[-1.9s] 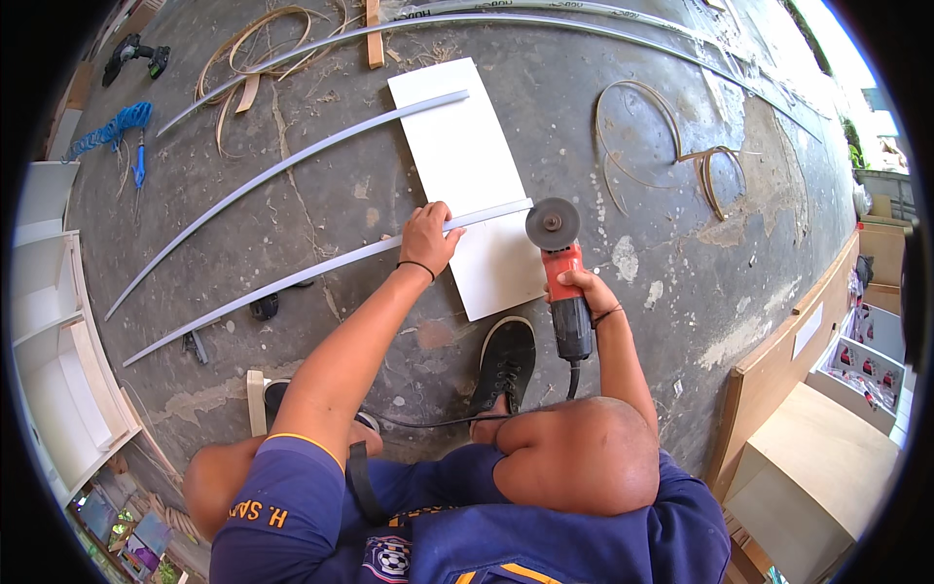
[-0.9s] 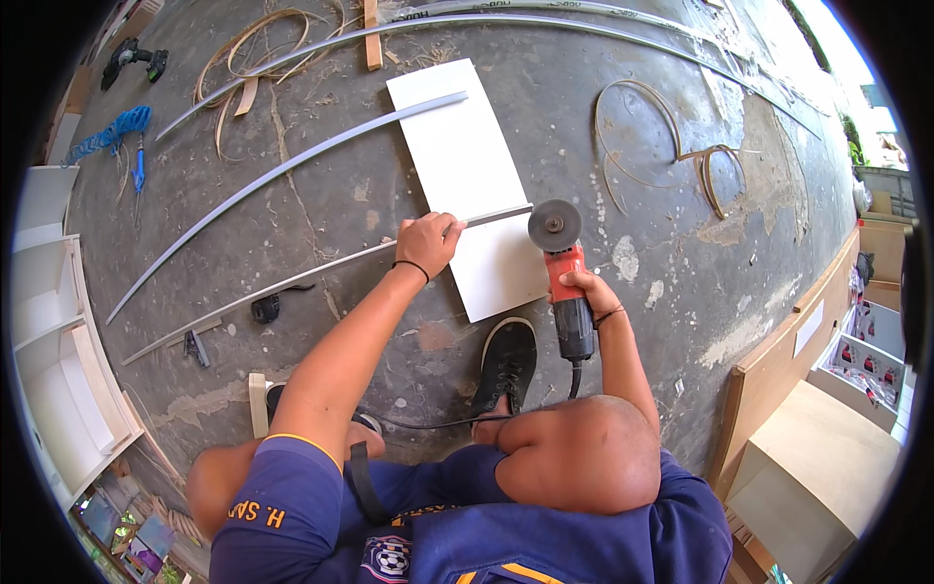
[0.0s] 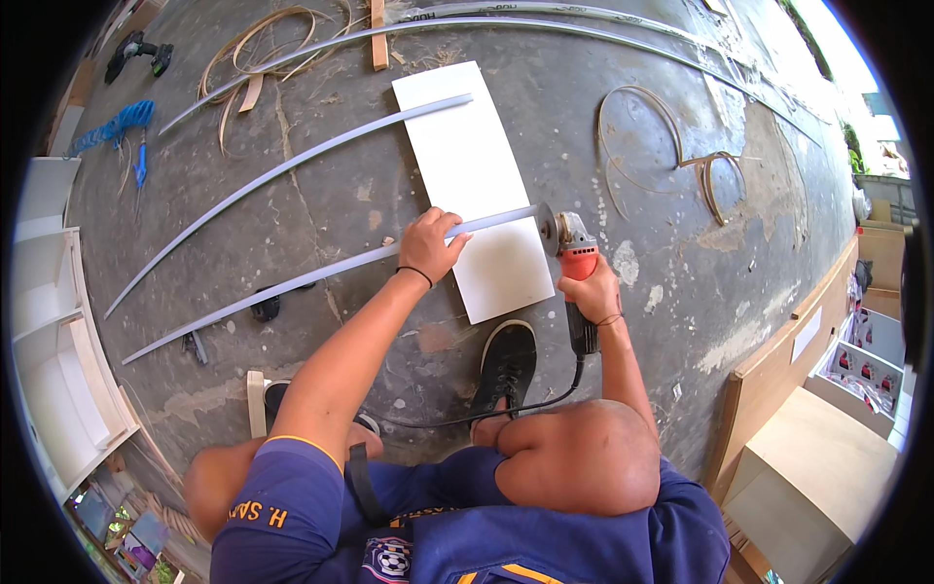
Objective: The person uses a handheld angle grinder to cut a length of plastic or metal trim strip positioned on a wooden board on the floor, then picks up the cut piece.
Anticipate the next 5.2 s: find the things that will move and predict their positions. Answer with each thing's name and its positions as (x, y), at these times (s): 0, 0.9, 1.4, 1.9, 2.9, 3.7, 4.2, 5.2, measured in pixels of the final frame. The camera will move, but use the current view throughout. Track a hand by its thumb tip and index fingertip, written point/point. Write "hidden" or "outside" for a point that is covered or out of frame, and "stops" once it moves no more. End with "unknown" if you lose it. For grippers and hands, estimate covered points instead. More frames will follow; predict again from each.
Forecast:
red and black angle grinder: (578, 274) (578, 277) (578, 277) (578, 275) (591, 273) (607, 259) (610, 260) (646, 295)
left hand: (467, 235)/(457, 225) (469, 239)/(461, 230) (471, 240)/(460, 230) (469, 240)/(458, 230) (468, 239)/(463, 219) (566, 312)/(555, 326) (558, 310)/(545, 307) (557, 340)/(548, 342)
right hand: (563, 280)/(583, 266) (564, 283)/(585, 270) (565, 284)/(585, 269) (564, 284)/(584, 270) (579, 277)/(585, 263) (610, 247)/(598, 245) (612, 247)/(597, 243) (664, 290)/(645, 277)

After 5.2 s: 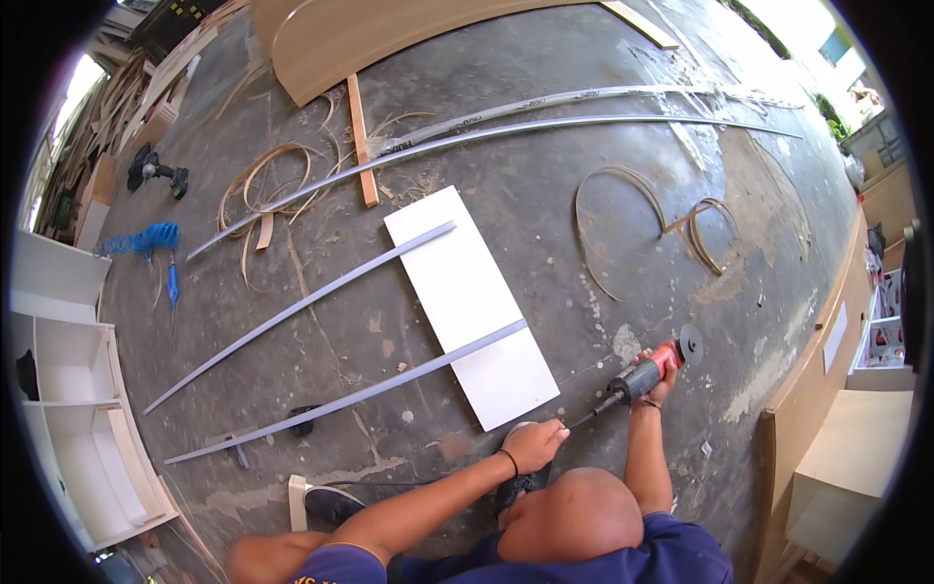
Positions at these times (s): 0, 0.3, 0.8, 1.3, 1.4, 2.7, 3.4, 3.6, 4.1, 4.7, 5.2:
red and black angle grinder: (651, 369) (649, 373) (638, 379) (636, 388) (643, 387) (486, 426) stops
grey trim strip: (346, 400) (346, 400) (346, 400) (346, 400) (346, 400) (328, 406) (363, 371) (336, 360) (275, 353) (280, 350) (287, 361)
left hand: (565, 433)/(559, 435) (576, 439)/(569, 443) (579, 443)/(571, 444) (534, 464)/(530, 462) (529, 460)/(524, 460) (375, 395)/(375, 381) (332, 396)/(333, 382) (319, 379)/(320, 367) (269, 367)/(269, 355) (300, 365)/(287, 343) (302, 373)/(294, 358)
right hand: (670, 358)/(651, 350) (671, 364)/(650, 353) (651, 370)/(631, 370) (613, 389)/(621, 389) (618, 387)/(625, 388) (506, 385)/(506, 355) (506, 305)/(508, 296) (460, 298)/(458, 289) (423, 266)/(411, 255) (391, 298)/(373, 272) (391, 314)/(390, 294)

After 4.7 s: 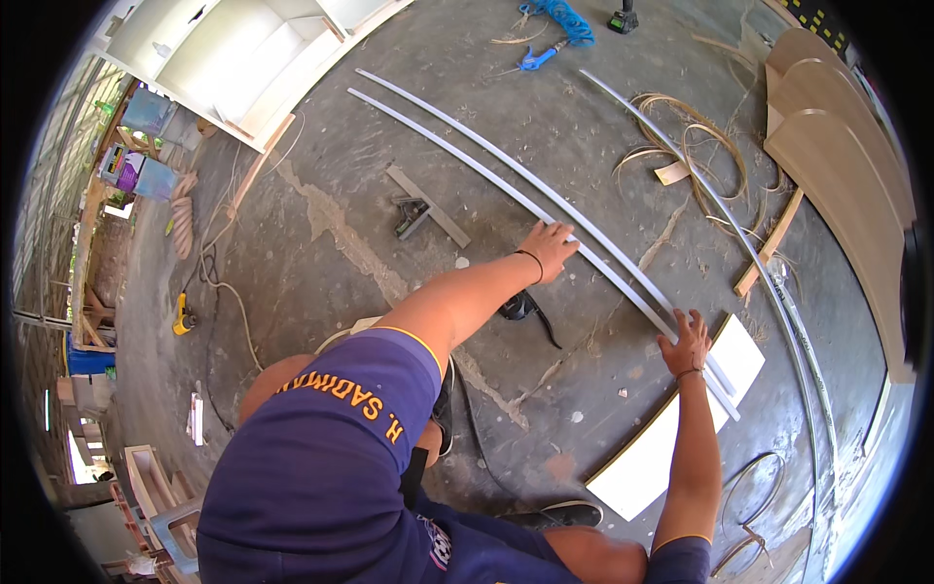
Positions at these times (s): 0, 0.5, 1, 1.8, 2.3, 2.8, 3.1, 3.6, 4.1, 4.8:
grey trim strip: (562, 234) (555, 247) (553, 244) (570, 267) (539, 250) (592, 292) (574, 275) (539, 240) (532, 224) (472, 275)
grey trim strip: (562, 203) (562, 203) (559, 224) (551, 253) (549, 241) (566, 268) (555, 261) (551, 233) (548, 219) (494, 269)
left hand: (561, 266)/(575, 241) (550, 269)/(561, 253) (565, 272)/(583, 246) (567, 274)/(571, 258) (568, 287)/(573, 267) (567, 280)/(577, 259) (564, 274)/(566, 254) (578, 289)/(579, 269) (575, 276)/(577, 254) (495, 293)/(497, 262)
right hand: (662, 340)/(679, 312) (653, 350)/(667, 338) (664, 358)/(678, 349) (643, 356)/(656, 341) (645, 370)/(660, 348) (646, 368)/(660, 347) (642, 356)/(655, 334) (655, 372)/(667, 348) (658, 365)/(668, 340) (652, 332)/(654, 299)

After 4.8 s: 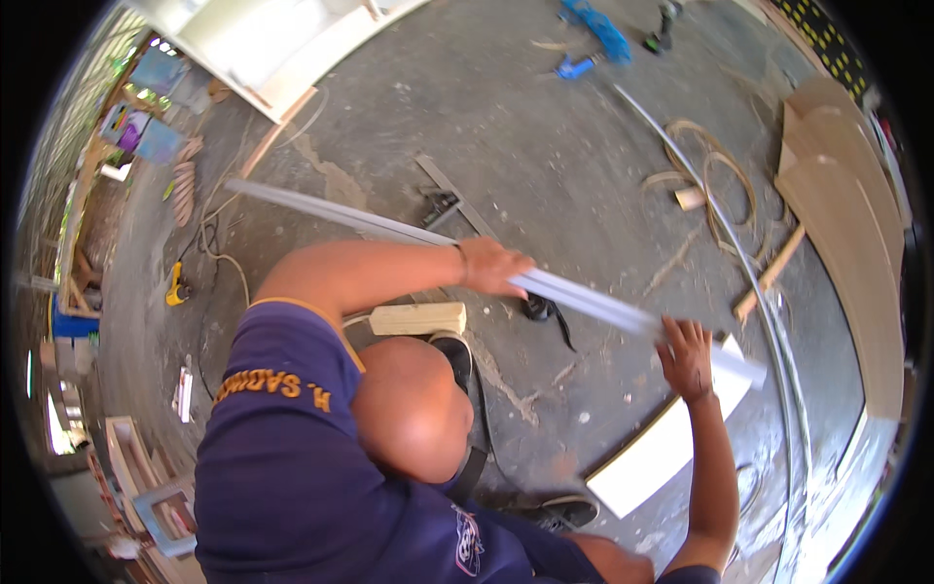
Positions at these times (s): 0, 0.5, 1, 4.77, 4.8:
grey trim strip: (504, 276) (421, 183) (418, 167) hidden hidden
grey trim strip: (508, 267) (420, 175) (415, 161) hidden hidden
left hand: (521, 295)/(524, 264) (437, 190)/(431, 170) (404, 179)/(400, 164) unknown
right hand: (663, 345)/(669, 316) (554, 344)/(559, 316) (526, 330)/(522, 302) unknown

